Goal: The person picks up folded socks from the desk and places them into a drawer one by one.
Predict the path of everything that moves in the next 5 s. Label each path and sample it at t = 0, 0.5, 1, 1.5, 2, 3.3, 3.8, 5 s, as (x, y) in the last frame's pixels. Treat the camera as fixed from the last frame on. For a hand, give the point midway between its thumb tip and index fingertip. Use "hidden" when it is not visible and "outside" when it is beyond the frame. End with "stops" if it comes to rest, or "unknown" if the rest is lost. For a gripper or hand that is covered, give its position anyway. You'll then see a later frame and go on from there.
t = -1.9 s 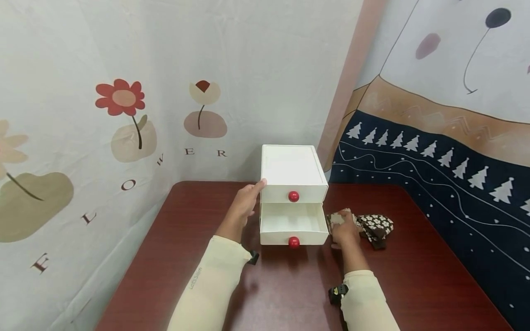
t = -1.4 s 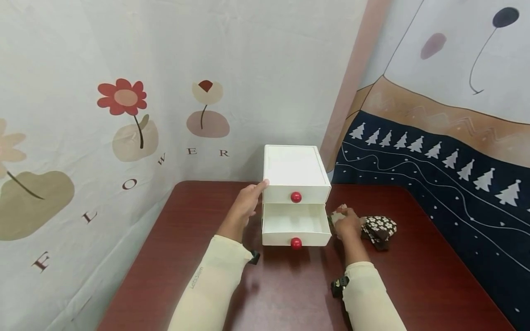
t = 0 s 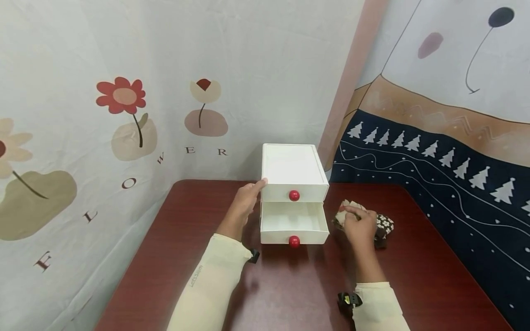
folded beige patterned socks: (348, 213) (351, 209) (338, 209) (314, 215) (300, 218) (294, 219) (296, 218) (296, 212)
right hand: (342, 212) (346, 207) (334, 208) (314, 211) (299, 211) (291, 216) (301, 217) (285, 245)

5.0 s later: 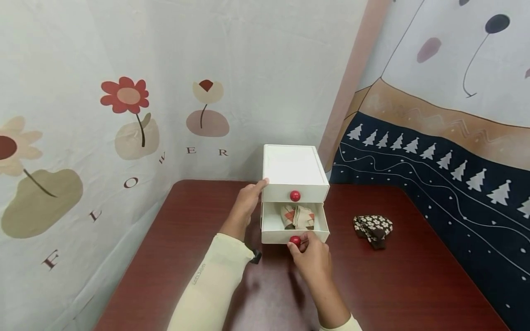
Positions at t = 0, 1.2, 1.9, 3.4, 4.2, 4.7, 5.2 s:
white drawer with red knob: (295, 236) (294, 218) (292, 211) stops
white drawer with red knob: hidden hidden (287, 225) (290, 224) (291, 231) (291, 240) (292, 246)
right hand: (287, 245) (285, 224) (285, 215) (282, 232) (284, 238) (284, 246) (285, 252)

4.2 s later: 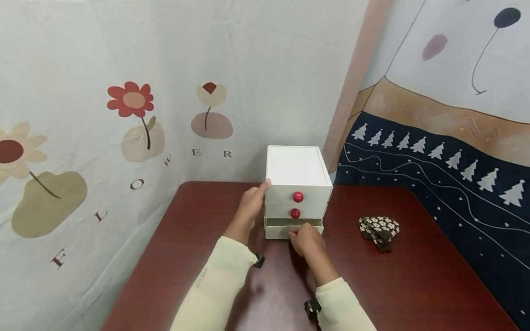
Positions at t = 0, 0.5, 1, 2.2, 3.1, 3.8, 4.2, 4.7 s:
white drawer with red knob: (294, 233) (295, 241) (295, 247) stops
right hand: (287, 239) (287, 247) (288, 253) (315, 255) (358, 224) (371, 220) (368, 225) (368, 225)

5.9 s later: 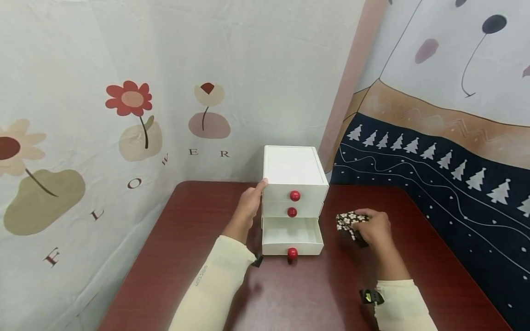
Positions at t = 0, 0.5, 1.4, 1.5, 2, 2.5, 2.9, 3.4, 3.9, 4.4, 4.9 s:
folded dark brown floral socks: (353, 224) (330, 229) (304, 231) (301, 230) (294, 230) (289, 230) (289, 230) (288, 229) (290, 229) stops
right hand: (348, 220) (326, 225) (301, 225) (299, 224) (293, 223) (287, 224) (286, 225) (287, 228) (287, 235) (284, 255) (285, 257)

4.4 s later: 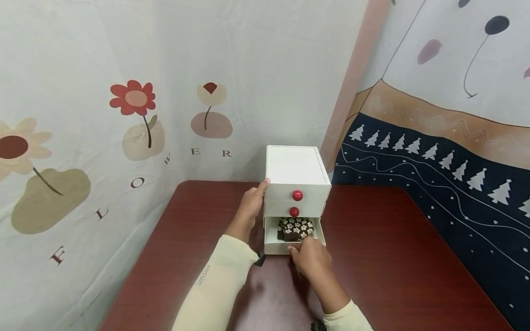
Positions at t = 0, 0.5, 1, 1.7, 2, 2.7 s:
white drawer with red knob: (295, 248) (295, 248) (294, 239) (292, 227) stops
right hand: (286, 254) (287, 256) (286, 248) (285, 235) stops

